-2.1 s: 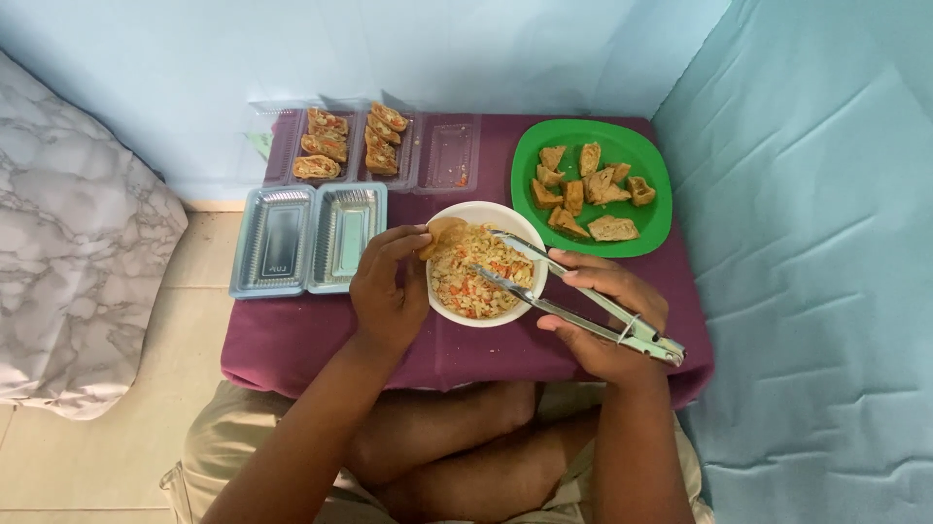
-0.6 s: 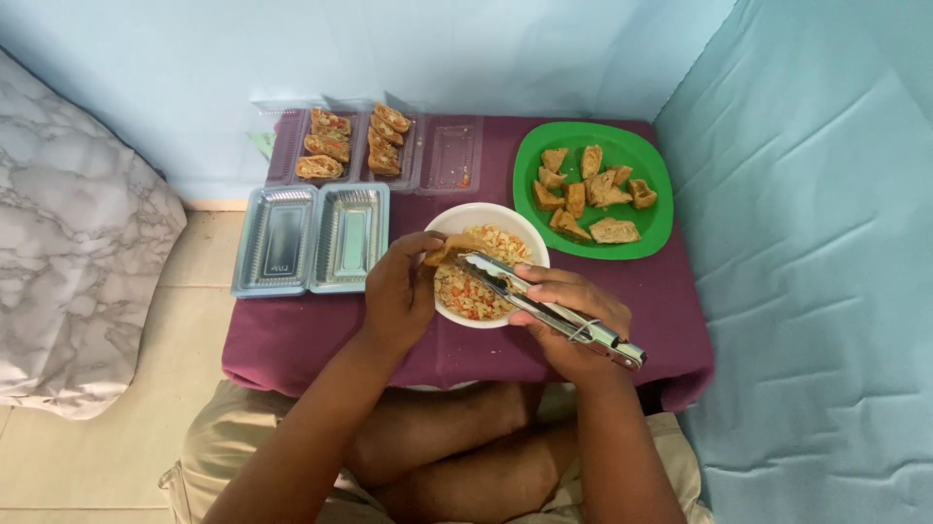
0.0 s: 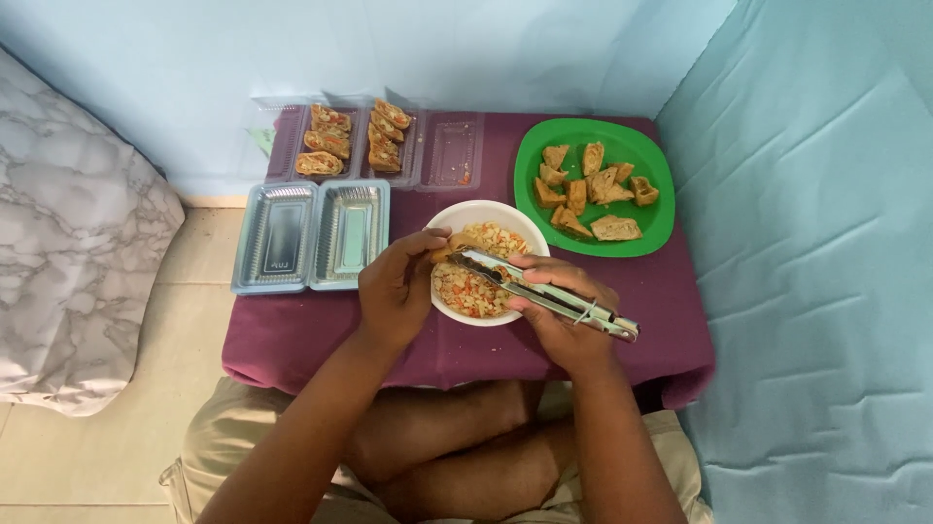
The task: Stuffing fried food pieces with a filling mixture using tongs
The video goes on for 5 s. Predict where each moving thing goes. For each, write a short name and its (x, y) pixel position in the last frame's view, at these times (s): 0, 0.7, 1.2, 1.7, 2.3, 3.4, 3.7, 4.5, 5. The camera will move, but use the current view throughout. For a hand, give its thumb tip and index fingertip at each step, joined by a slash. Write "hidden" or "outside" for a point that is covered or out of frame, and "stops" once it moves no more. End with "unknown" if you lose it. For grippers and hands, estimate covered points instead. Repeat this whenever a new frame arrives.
metal tongs: (551, 294) (598, 296) (591, 284) (552, 298) (550, 307) (563, 311) (559, 300) (557, 293) (589, 292)
left hand: (431, 250)/(447, 242) (419, 249)/(420, 243) (413, 251)/(408, 242) (422, 254)/(418, 246) (429, 254)/(424, 244) (431, 257)/(427, 250) (430, 259)/(426, 253) (435, 258)/(430, 253) (425, 254)/(425, 246)
right hand: (499, 297)/(524, 279) (551, 302)/(585, 279) (547, 297)/(586, 268) (501, 303)/(535, 277) (504, 308)/(528, 283) (510, 315)/(539, 285) (512, 303)/(540, 278) (507, 299)/(556, 282) (547, 302)/(596, 280)

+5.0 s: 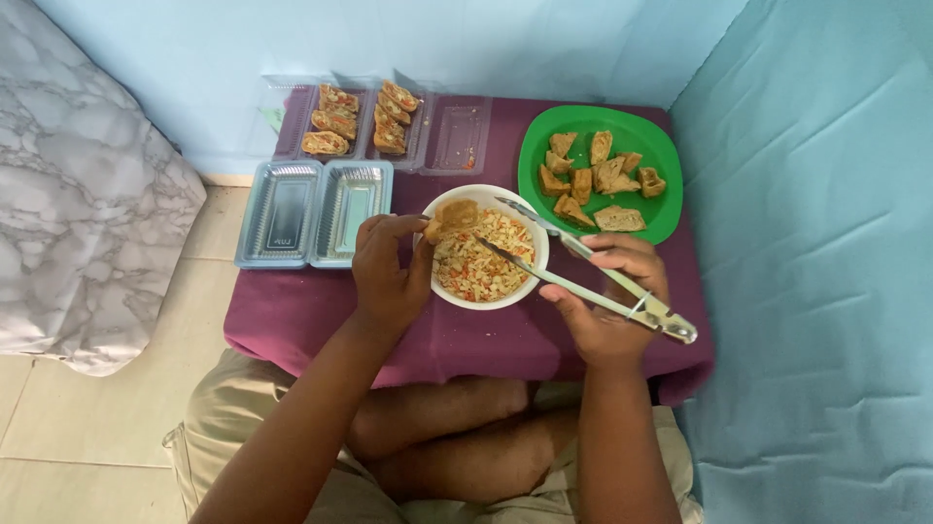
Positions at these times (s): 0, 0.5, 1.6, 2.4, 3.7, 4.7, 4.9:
metal tongs: (590, 278) (569, 290) (522, 321) (553, 313) (550, 279) (562, 278) (586, 278)
fried tofu piece: (452, 217) (459, 232) (415, 270) (446, 259) (454, 228) stops
left hand: (426, 233)/(426, 225) (434, 238)/(436, 231) (398, 282)/(401, 256) (448, 279)/(436, 252) (435, 233)/(437, 224) stops
right hand: (547, 286)/(599, 266) (520, 294)/(559, 284) (471, 325)/(506, 316) (503, 317)/(539, 307) (507, 283)/(542, 270) (519, 278)/(556, 269) (543, 277)/(582, 271)

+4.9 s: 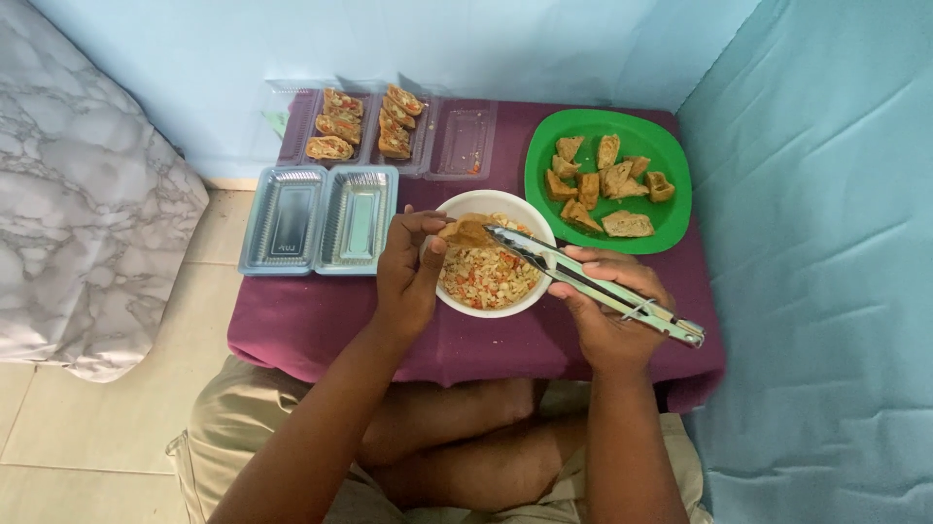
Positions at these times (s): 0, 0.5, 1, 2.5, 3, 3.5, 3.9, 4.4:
metal tongs: (595, 285) (561, 297) (551, 296) (557, 298) (539, 307) (619, 290) (580, 301) (567, 303)
right hand: (552, 284)/(591, 277) (516, 290)/(549, 279) (499, 298)/(539, 271) (508, 290)/(545, 283) (492, 289)/(520, 286) (568, 283)/(625, 268) (526, 293)/(569, 285) (521, 286)/(558, 291)

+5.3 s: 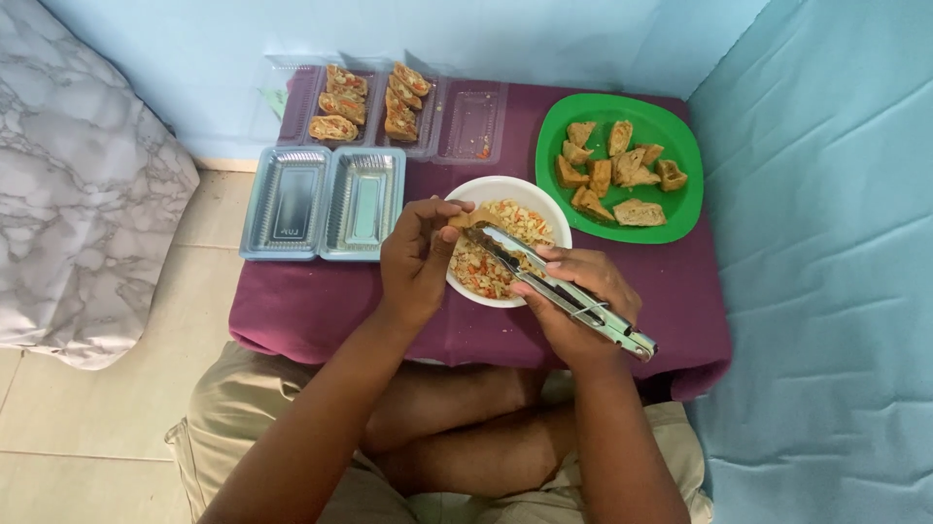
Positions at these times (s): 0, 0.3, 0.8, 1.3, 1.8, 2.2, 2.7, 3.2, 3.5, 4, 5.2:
metal tongs: (563, 291) (567, 295) (583, 289) (594, 283) (595, 275) (590, 266) (591, 263) (586, 263) (587, 271) (587, 291) (576, 286)
fried tofu piece: (474, 221) (483, 218) (488, 221) (487, 235) (488, 233) (487, 234) (487, 236) (489, 246) (490, 244) (496, 235) (479, 227)
right hand: (514, 277)/(555, 274) (513, 275)/(562, 275) (530, 281)/(573, 276) (544, 281)/(586, 274) (551, 273)/(595, 264) (562, 264)/(601, 257) (562, 262)/(601, 253) (556, 263)/(591, 255) (548, 268)/(586, 261) (535, 285)/(574, 277) (526, 283)/(565, 274)

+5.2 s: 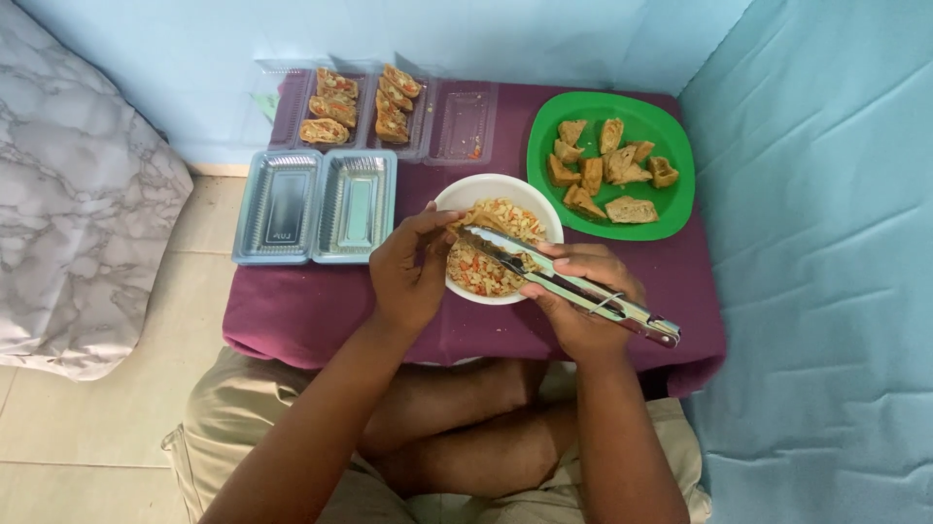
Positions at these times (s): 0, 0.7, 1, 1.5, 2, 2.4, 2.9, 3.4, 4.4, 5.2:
metal tongs: (570, 285) (565, 294) (579, 294) (563, 291) (557, 297) (599, 288) (616, 235) (605, 249) (574, 242) (576, 244)
fried tofu piece: (472, 227) (477, 224) (472, 225) (478, 230) (484, 230) (469, 225) (469, 217) (470, 218) (456, 213) (467, 215)
left hand: (447, 228)/(456, 216) (448, 228)/(452, 217) (448, 228)/(452, 216) (450, 229)/(457, 219) (453, 232)/(461, 223) (445, 227)/(448, 219) (435, 228)/(433, 215) (440, 229)/(437, 215) (434, 236)/(429, 199) (437, 236)/(440, 211)
right hand: (520, 282)/(559, 273) (508, 272)/(552, 269) (518, 273)/(562, 266) (504, 277)/(541, 271) (505, 275)/(542, 277) (541, 277)/(583, 274) (584, 226)/(622, 217) (562, 247)/(617, 222) (533, 248)/(555, 220) (542, 244)/(565, 215)

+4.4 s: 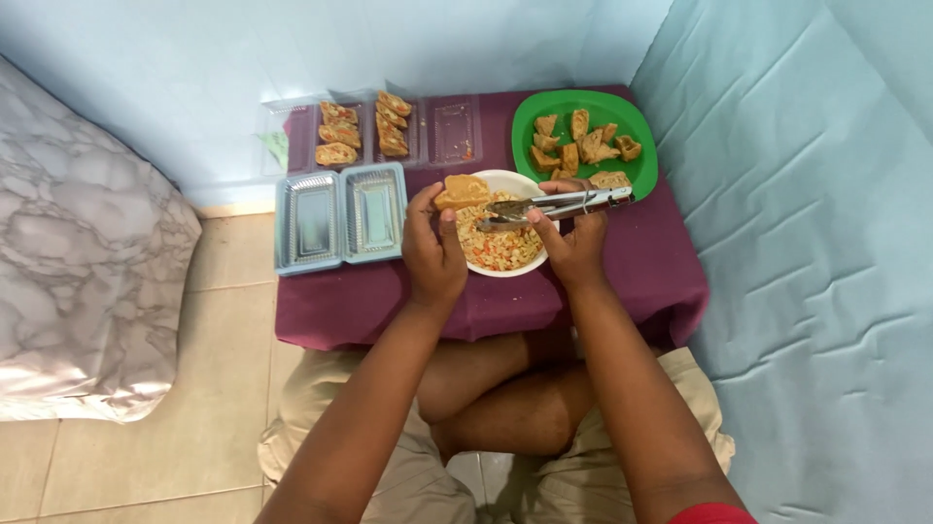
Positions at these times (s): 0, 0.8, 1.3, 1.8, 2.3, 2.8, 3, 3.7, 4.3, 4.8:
metal tongs: (557, 205) (559, 209) (569, 215) (565, 211) (562, 209) (558, 169) (545, 190) (540, 190) (552, 190) (552, 196)
left hand: (447, 211)/(439, 185) (449, 210)/(449, 192) (446, 214)/(447, 197) (448, 212)/(446, 195) (442, 213)/(440, 200) stops
right hand: (526, 213)/(540, 191) (532, 211)/(547, 189) (545, 216)/(564, 198) (539, 210)/(578, 183) (526, 219)/(548, 195) (541, 199)/(534, 161) (527, 225)/(525, 189) (507, 224)/(515, 190) (530, 213)/(531, 189) (524, 219)/(529, 193)

